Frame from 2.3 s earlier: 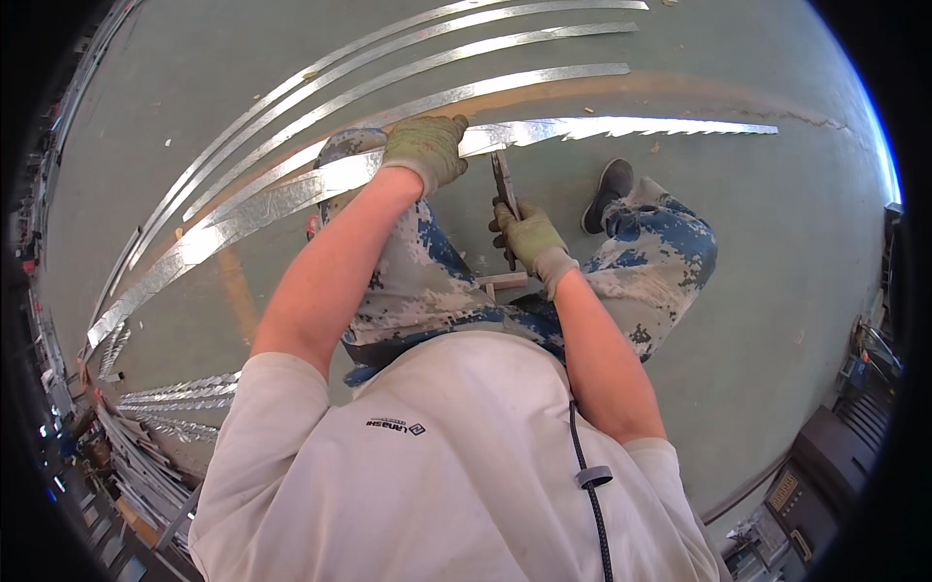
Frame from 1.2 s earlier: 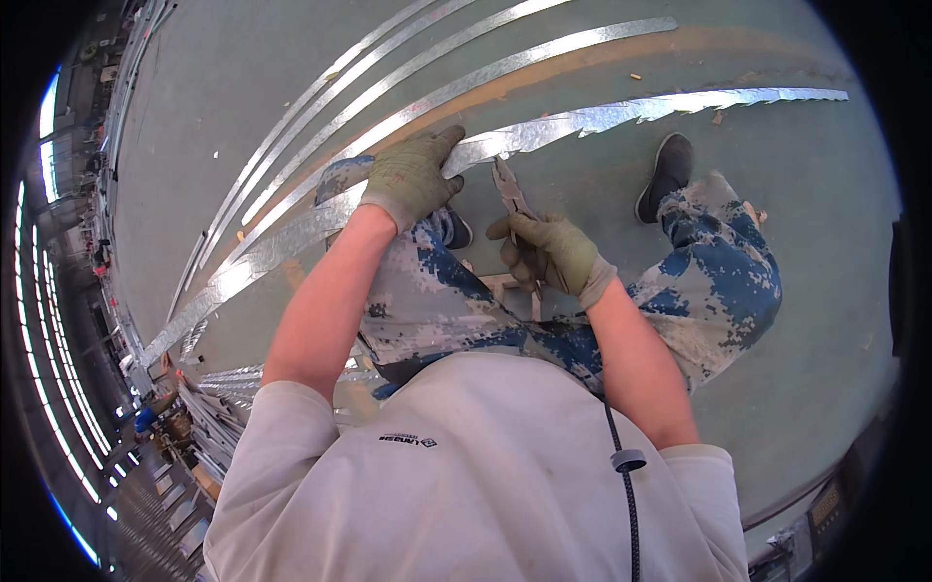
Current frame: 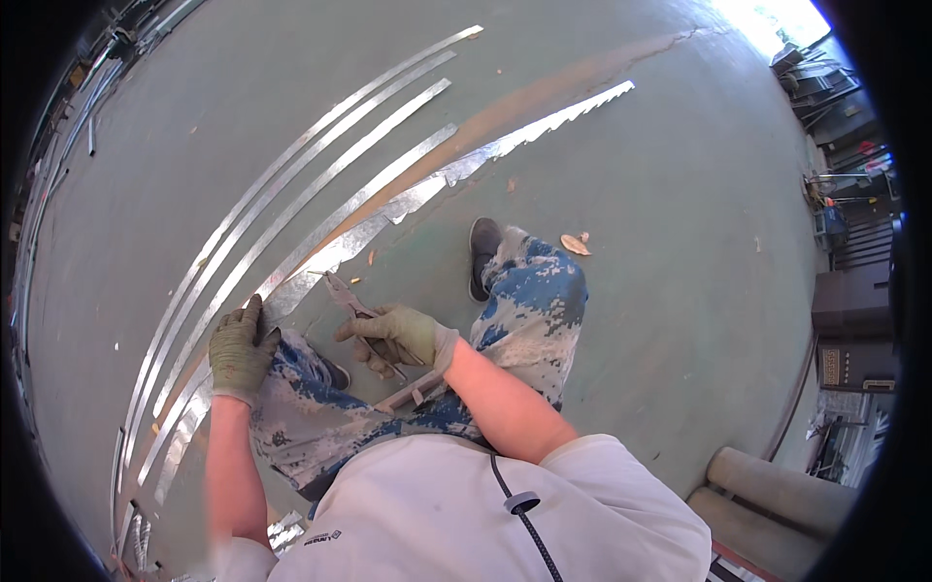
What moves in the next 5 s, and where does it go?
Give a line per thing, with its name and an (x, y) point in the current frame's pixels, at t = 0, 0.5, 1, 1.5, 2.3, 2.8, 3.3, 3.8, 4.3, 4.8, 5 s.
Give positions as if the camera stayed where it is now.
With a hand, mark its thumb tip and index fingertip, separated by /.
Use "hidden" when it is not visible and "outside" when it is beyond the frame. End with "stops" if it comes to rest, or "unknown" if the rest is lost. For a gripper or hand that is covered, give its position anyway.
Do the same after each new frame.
long metal strip with a partly serrated edge: (296, 288) (301, 280) (315, 287) (313, 291) (317, 289) (318, 288) (326, 275) (332, 264) (324, 277) (318, 285) (316, 286)
metal snips: (363, 317) (409, 301) (376, 324) (366, 323) (368, 320) (371, 318) (387, 292) (389, 278) (374, 313) (367, 321) (364, 322)
left hand: (273, 336)/(255, 296) (299, 310)/(280, 272) (298, 317)/(285, 295) (307, 314)/(291, 293) (312, 312)/(297, 295) (313, 312)/(298, 295) (323, 301)/(307, 284) (331, 293)/(313, 275) (316, 303)/(305, 280) (314, 307)/(299, 286) (311, 309)/(299, 286)
right hand: (353, 323)/(342, 336) (390, 279)/(374, 290) (365, 335)/(366, 338) (357, 334)/(358, 336) (358, 330)/(361, 335) (361, 339)/(365, 340) (389, 310)/(399, 304) (396, 298)/(408, 288) (362, 325)/(373, 329) (358, 333)/(366, 343) (352, 331)/(360, 341)

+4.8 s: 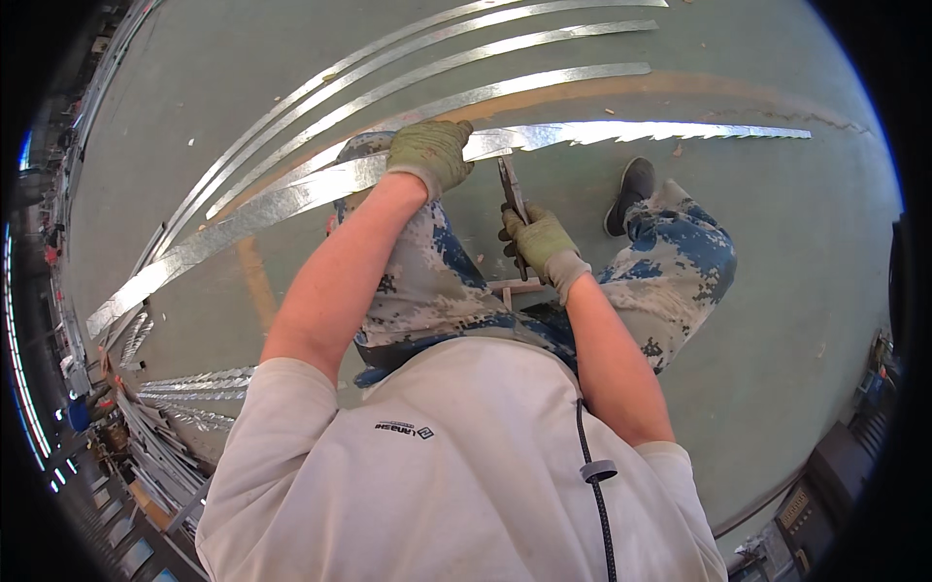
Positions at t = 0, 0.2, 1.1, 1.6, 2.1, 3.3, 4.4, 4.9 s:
long metal strip with a partly serrated edge: (484, 144) (481, 144) (469, 152) (462, 153) (468, 147) (473, 143) (475, 155) (476, 155)
metal snips: (515, 202) (510, 202) (505, 204) (508, 206) (504, 208) (561, 182) (530, 205) (529, 205)
left hand: (470, 163)/(461, 137) (467, 164)/(459, 136) (458, 176)/(454, 136) (453, 176)/(448, 136) (457, 169)/(452, 126) (446, 166)/(440, 143) (459, 172)/(452, 148) (462, 171)/(454, 148)
right hand: (502, 209)/(501, 223) (497, 205)/(495, 218) (494, 209)/(486, 223) (509, 204)/(480, 216) (497, 202)/(469, 215) (547, 183)/(530, 183) (517, 210)/(513, 213) (514, 209)/(512, 218)

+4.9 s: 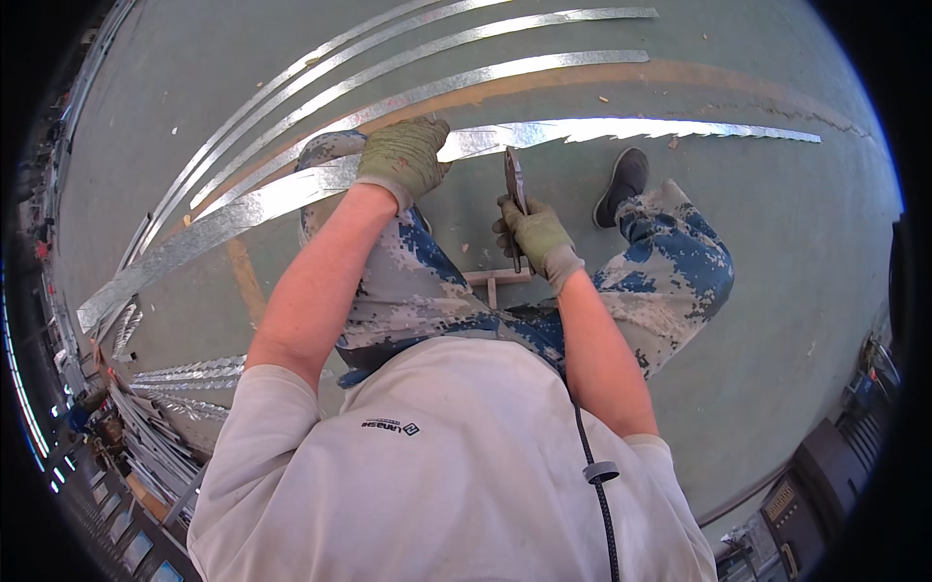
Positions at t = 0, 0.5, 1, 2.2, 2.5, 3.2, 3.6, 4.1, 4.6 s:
long metal strip with a partly serrated edge: (462, 144) (467, 143) (489, 139) (463, 142) (455, 145) (447, 143) (453, 139) (474, 123) (460, 130)
metal snips: (517, 196) (518, 197) (541, 183) (506, 198) (505, 200) (499, 200) (504, 197) (553, 177) (517, 195)
left hand: (445, 161)/(438, 136) (450, 161)/(442, 137) (456, 152)/(460, 138) (448, 164)/(443, 128) (442, 171)/(437, 131) (434, 170)/(427, 129) (390, 178)/(382, 114) (374, 168)/(361, 115) (416, 158)/(410, 116)
right hand: (501, 201)/(499, 210) (494, 211)/(501, 210) (538, 199)/(550, 192) (492, 201)/(490, 213) (493, 201)/(482, 215) (498, 195)/(470, 211) (500, 192)/(472, 207) (553, 176)/(522, 176) (504, 194)/(498, 198)

